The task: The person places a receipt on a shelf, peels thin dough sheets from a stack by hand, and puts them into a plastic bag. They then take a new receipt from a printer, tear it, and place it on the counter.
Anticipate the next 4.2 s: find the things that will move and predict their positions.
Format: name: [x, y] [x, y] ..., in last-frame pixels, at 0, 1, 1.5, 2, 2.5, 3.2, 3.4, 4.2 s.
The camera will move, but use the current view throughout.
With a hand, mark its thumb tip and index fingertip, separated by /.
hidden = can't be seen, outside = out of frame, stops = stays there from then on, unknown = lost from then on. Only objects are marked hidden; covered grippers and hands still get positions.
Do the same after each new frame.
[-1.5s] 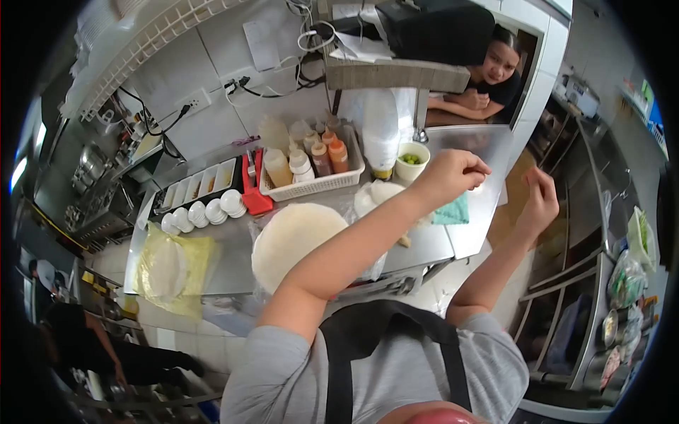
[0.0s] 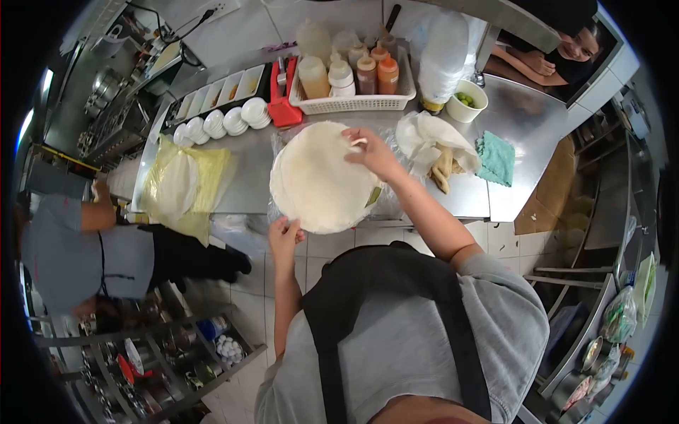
thin round dough sheet: [324, 177] [311, 188] [311, 189] [311, 181] [306, 181] [295, 186] [294, 191] [297, 184]
left hand: [299, 220]/[288, 219] [299, 205]/[293, 204] [313, 206]/[315, 212] [303, 193]/[303, 188] [300, 195]/[299, 189] [297, 202]/[303, 199] [297, 200]/[304, 196] [290, 188]/[295, 193]
right hand: [349, 160]/[345, 139] [341, 196]/[339, 186] [350, 212]/[351, 206] [327, 209]/[323, 199] [308, 189]/[312, 187] [300, 201]/[308, 202] [302, 195]/[310, 198] [296, 188]/[297, 181]

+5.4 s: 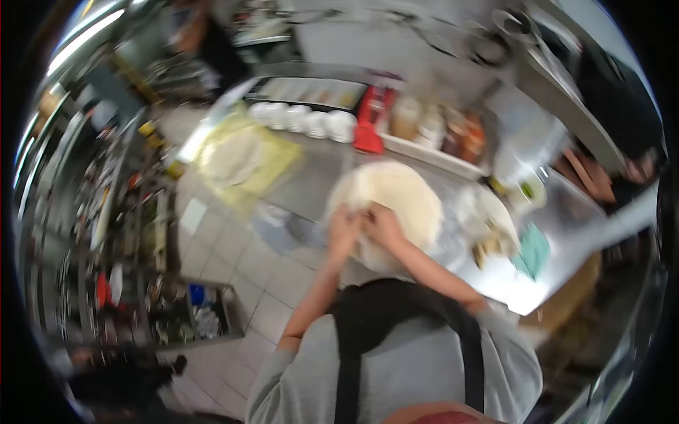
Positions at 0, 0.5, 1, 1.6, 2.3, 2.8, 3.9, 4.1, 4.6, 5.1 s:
thin round dough sheet: [395, 207] [400, 217] [424, 214] [387, 220] [384, 231] [380, 230] [432, 229] [446, 225] [403, 240] [387, 235]
left hand: [357, 211]/[352, 210] [359, 213]/[355, 217] [418, 186]/[416, 185] [354, 224]/[353, 233] [355, 214]/[348, 221] [361, 204]/[354, 212] [441, 189]/[431, 187] [448, 180]/[441, 180] [374, 203]/[373, 207] [361, 203]/[353, 203]
right hand: [362, 217]/[369, 217] [370, 221]/[374, 218] [443, 184]/[443, 186] [386, 213]/[391, 214] [382, 206]/[385, 206] [379, 203]/[384, 202] [446, 186]/[454, 181] [468, 177]/[471, 179] [381, 210]/[383, 205] [384, 202]/[384, 199]

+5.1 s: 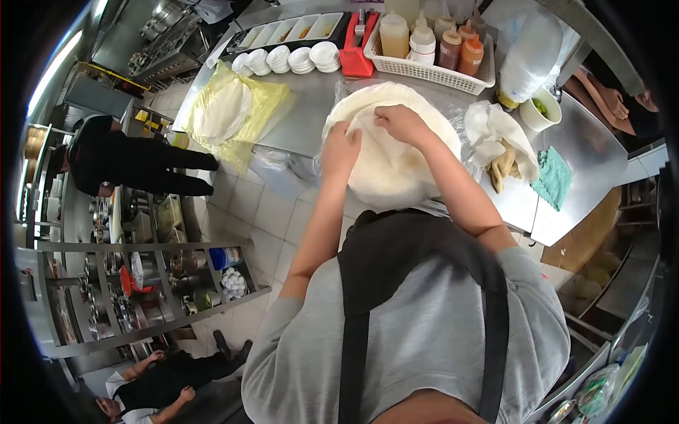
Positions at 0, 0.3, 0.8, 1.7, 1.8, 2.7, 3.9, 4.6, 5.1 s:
thin round dough sheet: [387, 159] [391, 157] [389, 160] [396, 162] [395, 160] [391, 159] [391, 149] [388, 136] [395, 145]
left hand: [353, 128]/[345, 130] [369, 122]/[365, 126] [364, 127]/[358, 131] [376, 118]/[369, 115] [379, 119]/[372, 115] [367, 132]/[362, 124] [375, 104]/[368, 101] [327, 115]/[332, 123] [369, 120]/[362, 104]
right hand: [378, 124]/[379, 121] [377, 124]/[380, 116] [371, 119]/[376, 115] [384, 121]/[388, 118] [389, 121]/[395, 119] [376, 132]/[379, 128] [374, 110]/[381, 109] [433, 88]/[442, 91] [365, 94]/[374, 91]

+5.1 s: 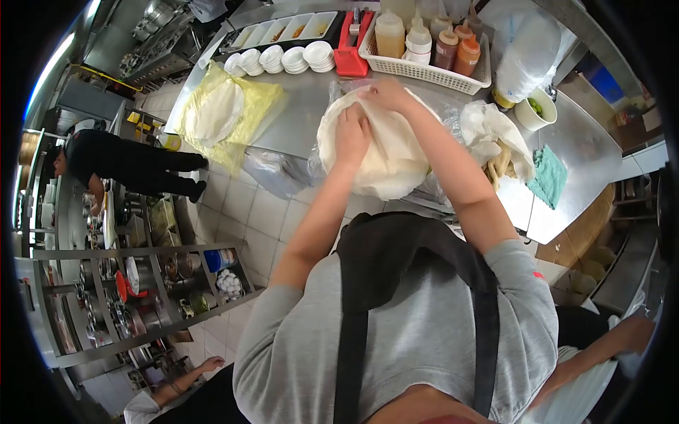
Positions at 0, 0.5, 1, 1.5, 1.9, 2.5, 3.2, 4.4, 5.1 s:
thin round dough sheet: [390, 146] [395, 141] [483, 152] [508, 179] [428, 158] [379, 143] [373, 146] [212, 137] [259, 123]
left hand: [364, 121]/[357, 105] [371, 120]/[364, 103] [374, 121]/[363, 104] [436, 155]/[424, 115] [415, 196]/[384, 135] [339, 148]/[336, 142] [333, 155]/[325, 148] [194, 148]/[205, 141] [227, 124]/[225, 124]
right hand: [360, 94]/[369, 92] [374, 97]/[382, 93] [522, 124]/[527, 127] [527, 154]/[533, 145] [447, 88]/[459, 91] [395, 107]/[396, 102] [382, 103]/[386, 95] [233, 102]/[234, 93] [277, 57]/[278, 52]

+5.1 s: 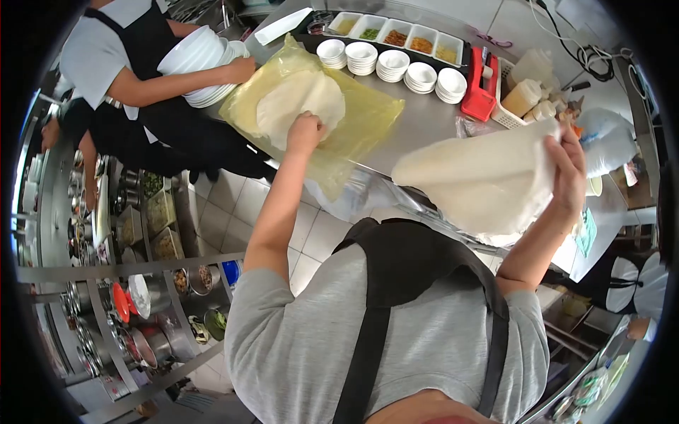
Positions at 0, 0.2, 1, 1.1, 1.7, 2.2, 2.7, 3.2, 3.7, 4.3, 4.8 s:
thin round dough sheet: [483, 178] [497, 189] stops
left hand: [322, 127]/[319, 126] [321, 126]/[319, 124] [323, 126]/[318, 124] [323, 125]/[317, 123] [337, 115]/[331, 117] [326, 105]/[307, 95] stops
right hand: [552, 138]/[548, 130] [547, 176]/[546, 177] [529, 190]/[532, 189] [530, 190]/[533, 190] stops

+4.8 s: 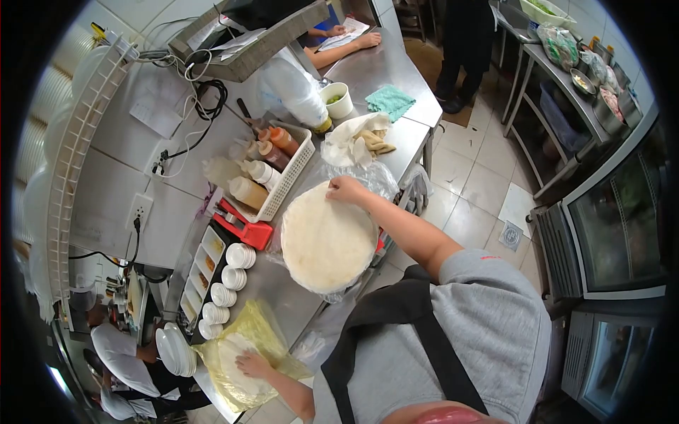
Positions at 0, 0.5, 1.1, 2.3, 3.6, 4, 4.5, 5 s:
thin round dough sheet: [242, 364] [242, 364] [242, 364] [240, 360] [233, 293] [308, 244] [321, 244] [285, 266]
left hand: [244, 352]/[237, 358] [244, 353]/[238, 359] [243, 353]/[237, 359] [246, 375]/[245, 386] [196, 329]/[195, 303] [274, 278]/[280, 267] [304, 275]/[288, 277] [268, 282]/[273, 275]

